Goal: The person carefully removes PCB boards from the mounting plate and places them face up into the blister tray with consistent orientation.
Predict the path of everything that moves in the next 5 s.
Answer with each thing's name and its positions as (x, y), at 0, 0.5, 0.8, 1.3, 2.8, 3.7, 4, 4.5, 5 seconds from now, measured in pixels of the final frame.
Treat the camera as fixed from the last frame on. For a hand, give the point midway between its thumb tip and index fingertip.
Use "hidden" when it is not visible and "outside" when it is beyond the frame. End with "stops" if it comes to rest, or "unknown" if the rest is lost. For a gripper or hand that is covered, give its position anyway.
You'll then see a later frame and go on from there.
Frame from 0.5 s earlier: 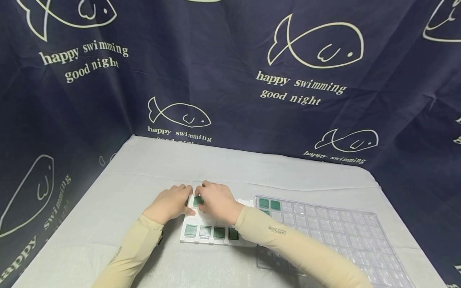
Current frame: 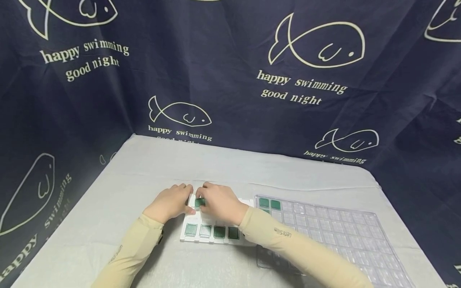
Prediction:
small green square PCB: (200, 202) (208, 202) (213, 203) (225, 204) (262, 209) (277, 215) stops
right hand: (203, 205) (210, 204) (215, 205) (227, 207) (264, 212) (281, 217) stops

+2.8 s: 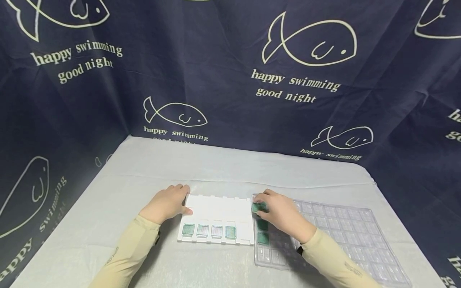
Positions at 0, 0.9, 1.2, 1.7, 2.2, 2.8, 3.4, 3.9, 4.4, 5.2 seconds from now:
small green square PCB: (259, 207) (273, 213) stops
right hand: (260, 210) (277, 215) (278, 216) (278, 215) (278, 213) (274, 214) (249, 226) (234, 232) stops

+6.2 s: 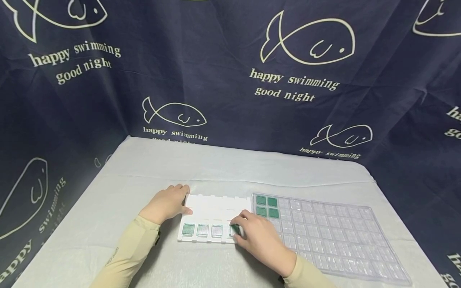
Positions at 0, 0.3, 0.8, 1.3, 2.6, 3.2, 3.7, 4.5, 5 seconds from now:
small green square PCB: (235, 230) (239, 229) (249, 227) (259, 224) (274, 224) stops
right hand: (237, 231) (242, 230) (251, 228) (262, 226) (277, 227) (279, 229) (279, 229) (277, 227) (274, 227)

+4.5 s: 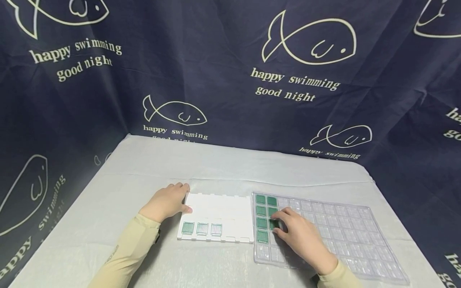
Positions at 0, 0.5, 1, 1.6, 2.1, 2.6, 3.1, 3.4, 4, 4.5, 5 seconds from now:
right hand: (277, 226) (274, 226) (268, 228) (265, 229) (264, 230) (263, 230) (264, 230) (265, 230) (266, 229) (255, 227) (225, 228)

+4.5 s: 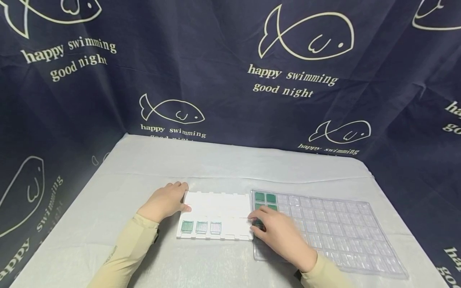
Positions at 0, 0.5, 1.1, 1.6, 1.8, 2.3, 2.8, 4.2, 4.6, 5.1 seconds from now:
small green square PCB: (215, 227) (215, 227) (216, 227) (216, 227) (216, 227) (219, 227) (224, 228) (259, 228) (268, 229) (273, 231)
right hand: (254, 225) (223, 226) (219, 229) (219, 229) (219, 228) (221, 228) (227, 229) (262, 229) (271, 230) (276, 234)

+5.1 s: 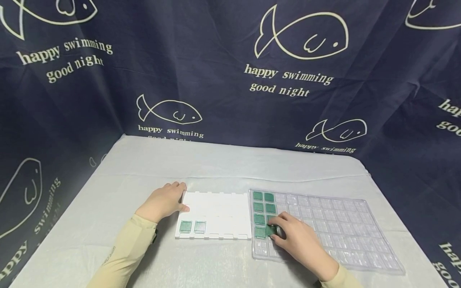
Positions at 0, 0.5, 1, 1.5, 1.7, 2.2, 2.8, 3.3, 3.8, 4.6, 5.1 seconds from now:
right hand: (274, 233) (276, 231) (275, 234) (275, 232) (275, 234) (276, 237) (277, 237) (275, 235) (269, 231) (241, 224) (217, 223)

